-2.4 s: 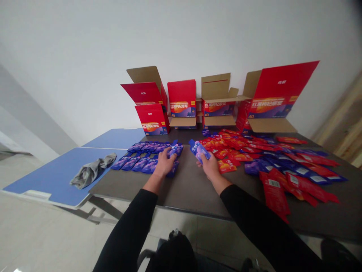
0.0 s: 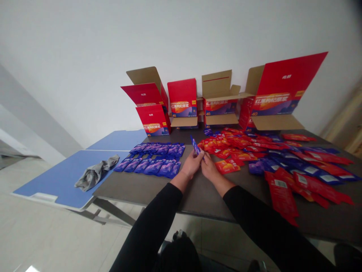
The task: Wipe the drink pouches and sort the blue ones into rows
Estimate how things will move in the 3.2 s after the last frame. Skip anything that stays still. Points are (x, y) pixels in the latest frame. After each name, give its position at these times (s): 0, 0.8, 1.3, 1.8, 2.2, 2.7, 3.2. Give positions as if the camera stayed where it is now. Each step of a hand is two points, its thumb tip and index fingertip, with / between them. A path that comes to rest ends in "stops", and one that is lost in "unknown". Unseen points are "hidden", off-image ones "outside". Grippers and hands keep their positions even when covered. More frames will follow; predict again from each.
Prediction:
blue drink pouch: (196, 147) (146, 154) (144, 161) (145, 161) (142, 169) stops
left hand: (203, 151)/(200, 148) (152, 157)/(147, 154) (150, 167)/(147, 166) (152, 161)/(149, 163) (188, 169)/(188, 172) (191, 172)/(191, 174) (192, 173)/(193, 176)
right hand: (200, 156)/(197, 148) (198, 159)/(196, 152) (198, 159)/(196, 153) (198, 160)/(195, 155) (197, 162)/(194, 164) (211, 164)/(213, 163) (264, 190)/(268, 174)

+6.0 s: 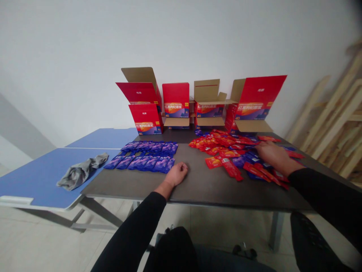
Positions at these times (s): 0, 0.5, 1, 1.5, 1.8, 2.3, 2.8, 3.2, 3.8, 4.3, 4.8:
blue drink pouch: hidden (231, 142) (186, 157) (184, 156) (183, 155) (181, 153) (185, 154) (184, 153) (181, 154) (168, 152) (125, 149)
left hand: (186, 169)/(186, 171) (190, 167)/(189, 172) (189, 157)/(192, 162) (189, 164)/(187, 159) (189, 162)/(185, 158) (186, 160)/(183, 156) (190, 162)/(188, 156) (190, 160)/(189, 156) (186, 158)/(184, 155) (164, 151)/(173, 153) (129, 152)/(121, 151)

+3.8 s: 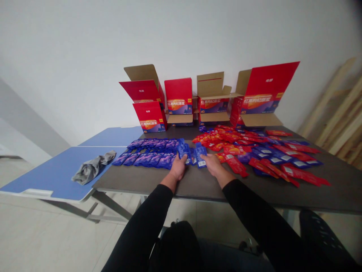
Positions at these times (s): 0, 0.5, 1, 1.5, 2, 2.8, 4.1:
blue drink pouch: (183, 150) (169, 148) (129, 146) (125, 154) (124, 155) (123, 157) hidden
left hand: (188, 154)/(187, 151) (167, 148)/(175, 149) (134, 150)/(127, 149) (128, 158)/(120, 158) unknown

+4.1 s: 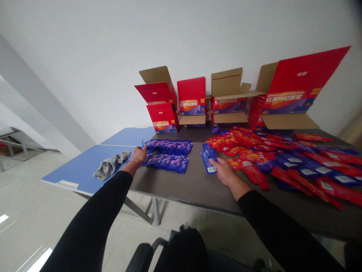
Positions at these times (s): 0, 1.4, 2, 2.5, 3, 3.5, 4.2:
blue drink pouch: (209, 159) (210, 154) (197, 157) (149, 148) (151, 155) (152, 154) (150, 159)

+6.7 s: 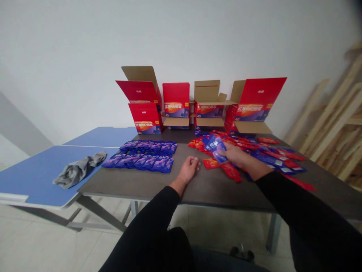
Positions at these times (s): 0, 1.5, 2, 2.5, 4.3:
blue drink pouch: (210, 144) (182, 153) (157, 157) (157, 156) (155, 162)
blue drink pouch: (218, 150) (200, 156) (198, 157) (198, 157) (147, 157)
left hand: (197, 159)/(197, 162) (187, 155)/(181, 150) (163, 159)/(154, 157) (163, 156)/(156, 156) (153, 159)/(147, 159)
right hand: (215, 150)/(218, 148) (201, 154)/(201, 155) (200, 155)/(199, 156) (199, 155)/(199, 157) (195, 159)/(195, 163)

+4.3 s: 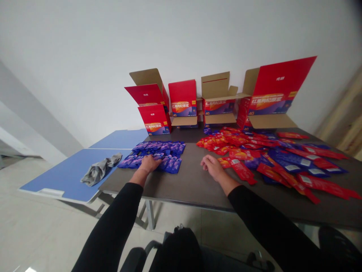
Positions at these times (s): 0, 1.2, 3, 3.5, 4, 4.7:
bunch of blue drink pouches: hidden (254, 162) (257, 163) (243, 154) (227, 145) (202, 158)
left hand: (162, 159)/(156, 159) (195, 164)/(193, 167) (202, 166)/(199, 167) (203, 165)/(199, 167) (205, 160)/(203, 164) (193, 154)/(194, 155)
right hand: (203, 158)/(203, 164) (204, 159)/(205, 164) (251, 160)/(254, 156) unknown

